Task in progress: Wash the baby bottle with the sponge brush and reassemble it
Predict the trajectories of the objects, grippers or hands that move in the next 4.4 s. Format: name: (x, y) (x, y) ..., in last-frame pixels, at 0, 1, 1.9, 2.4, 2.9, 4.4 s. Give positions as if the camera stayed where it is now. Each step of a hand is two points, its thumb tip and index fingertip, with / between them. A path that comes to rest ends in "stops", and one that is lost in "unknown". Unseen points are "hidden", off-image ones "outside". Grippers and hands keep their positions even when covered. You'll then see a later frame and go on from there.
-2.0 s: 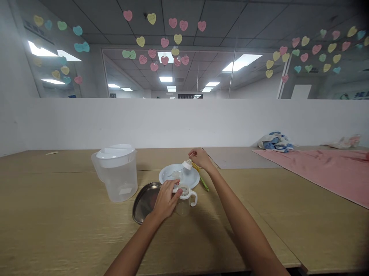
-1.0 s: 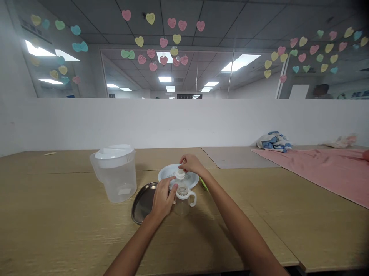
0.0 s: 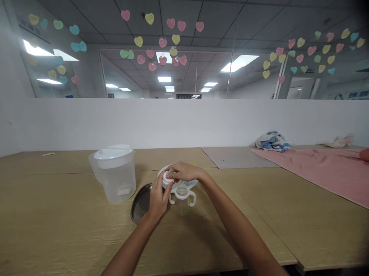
translucent plastic pitcher with white lid: (116, 174) (116, 174) (116, 174) (123, 168) (129, 162) (134, 160)
left hand: (171, 183)/(167, 171) (170, 181)/(168, 171) (170, 182)/(166, 178) unknown
right hand: (166, 177)/(167, 179) (171, 167)/(170, 175) (184, 187)/(183, 186) (193, 164)/(192, 167) (200, 178)/(202, 183) (198, 180)/(200, 184)

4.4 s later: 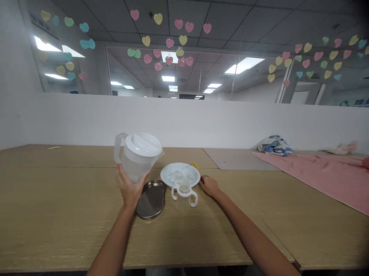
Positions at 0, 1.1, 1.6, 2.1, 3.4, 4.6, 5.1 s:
translucent plastic pitcher with white lid: (140, 157) hidden hidden (125, 164) (126, 169) stops
yellow sponge brush with green handle: (198, 172) (198, 172) (203, 177) (211, 160) (170, 153) (198, 165) (199, 175)
bottle straw with disc and white weight: hidden hidden hidden hidden hidden (171, 176) (159, 168)
right hand: (199, 179)/(201, 183) (199, 180)/(201, 183) (200, 180)/(201, 183) (208, 173)/(206, 170) (179, 163)/(176, 155) (197, 167)/(201, 178) (195, 173)/(200, 179)

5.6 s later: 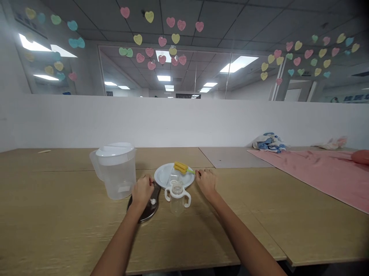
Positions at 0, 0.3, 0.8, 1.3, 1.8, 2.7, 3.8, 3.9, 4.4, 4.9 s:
yellow sponge brush with green handle: (189, 170) (190, 171) (190, 174) (189, 175) (187, 170) (182, 169) (188, 169) (183, 174) (185, 171) (192, 166)
clear silicone nipple: hidden hidden hidden hidden hidden hidden (166, 165) (157, 170) hidden hidden
bottle straw with disc and white weight: (152, 193) (150, 201) stops
clear dome bottle cap: (172, 178) (172, 178) (172, 178) (173, 177) (171, 167) (143, 180) (145, 192) stops
left hand: (148, 184)/(151, 184) (150, 190)/(149, 190) (166, 174)/(167, 172) (173, 180)/(172, 172) (164, 164)/(168, 162) (142, 179)/(144, 173) (169, 166)/(169, 164) (159, 168)/(160, 166) (155, 182)/(157, 178) (178, 170)/(176, 170)

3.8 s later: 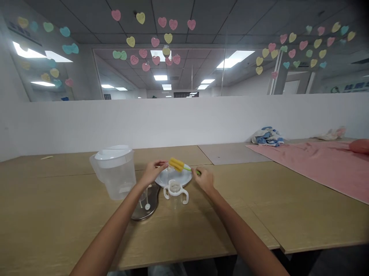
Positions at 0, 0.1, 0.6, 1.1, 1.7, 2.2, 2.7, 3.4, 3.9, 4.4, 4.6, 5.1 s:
yellow sponge brush with green handle: (186, 167) (180, 173) (183, 169) (188, 165) (184, 166) (184, 168) (189, 168) (183, 176) (205, 160) (197, 173) stops
clear baby bottle with white handles: (175, 196) (175, 196) (175, 196) (175, 196) (175, 196) (175, 196) (176, 199) (173, 179) (158, 166) (180, 195) stops
white screw collar ring: hidden hidden hidden (173, 175) (138, 190) (140, 205) (140, 205) (140, 205) (140, 205) (140, 205) (140, 205) (143, 203)
clear silicone nipple: (164, 165) (154, 169) hidden hidden (139, 204) hidden hidden hidden hidden hidden hidden hidden
left hand: (166, 165)/(167, 163) (156, 168)/(157, 166) (153, 181)/(156, 177) (176, 168)/(175, 169) (143, 190)/(142, 181) (174, 200)/(171, 179) (185, 199)/(177, 184) (173, 174)/(180, 173) (165, 162)/(155, 156) (186, 196)/(179, 184) (178, 195)/(170, 180) (143, 198)/(145, 199)
right hand: (193, 169)/(195, 174) (191, 170)/(194, 175) (193, 169)/(196, 175) (196, 166)/(199, 173) (193, 167)/(196, 174) (195, 169)/(195, 172) (197, 166)/(197, 175) (188, 171)/(191, 178) (210, 165)/(208, 172) (200, 179)/(202, 180) (198, 178)/(200, 180) (196, 177)/(199, 181)

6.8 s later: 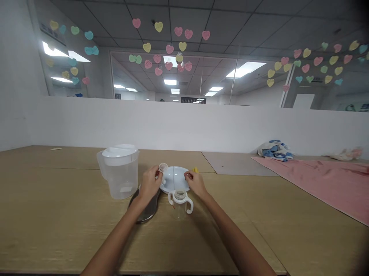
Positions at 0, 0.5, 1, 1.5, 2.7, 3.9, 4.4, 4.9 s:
bottle straw with disc and white weight: (163, 172) (170, 184) (166, 180) stops
thin wire straw brush: (174, 178) (176, 165) (178, 154) (174, 154) (168, 169) (169, 166) (165, 172) (165, 172)
left hand: (161, 172)/(164, 171) (169, 185)/(173, 184) (169, 181)/(170, 181) stops
right hand: (185, 174)/(183, 177) (174, 182)/(175, 182) (172, 169)/(173, 166) (171, 169)/(170, 168) (173, 148)/(171, 166) (169, 153)/(167, 170) (166, 158)/(163, 168) (162, 162)/(158, 168)

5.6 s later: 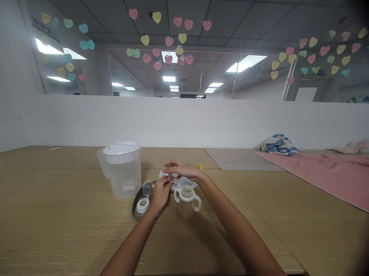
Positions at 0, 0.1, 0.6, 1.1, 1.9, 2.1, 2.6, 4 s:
bottle straw with disc and white weight: (172, 179) (172, 178) (171, 178) (173, 178) (175, 177) (174, 178) (172, 173) (186, 169)
thin wire straw brush: hidden hidden hidden (174, 165) (189, 158) (190, 165) hidden (180, 177)
left hand: (174, 180)/(177, 180) (174, 180)/(177, 180) (172, 179)/(175, 180) (175, 178)/(178, 179) (176, 180)/(179, 181) (175, 180)/(178, 179) (174, 178)/(176, 177) (150, 179)/(152, 184)
right hand: (163, 171)/(163, 168) (166, 173)/(165, 168) (172, 176)/(170, 177) (175, 155)/(173, 156) (203, 139)/(203, 137) (198, 155)/(194, 153) (171, 175)/(169, 166) (187, 165)/(175, 153)

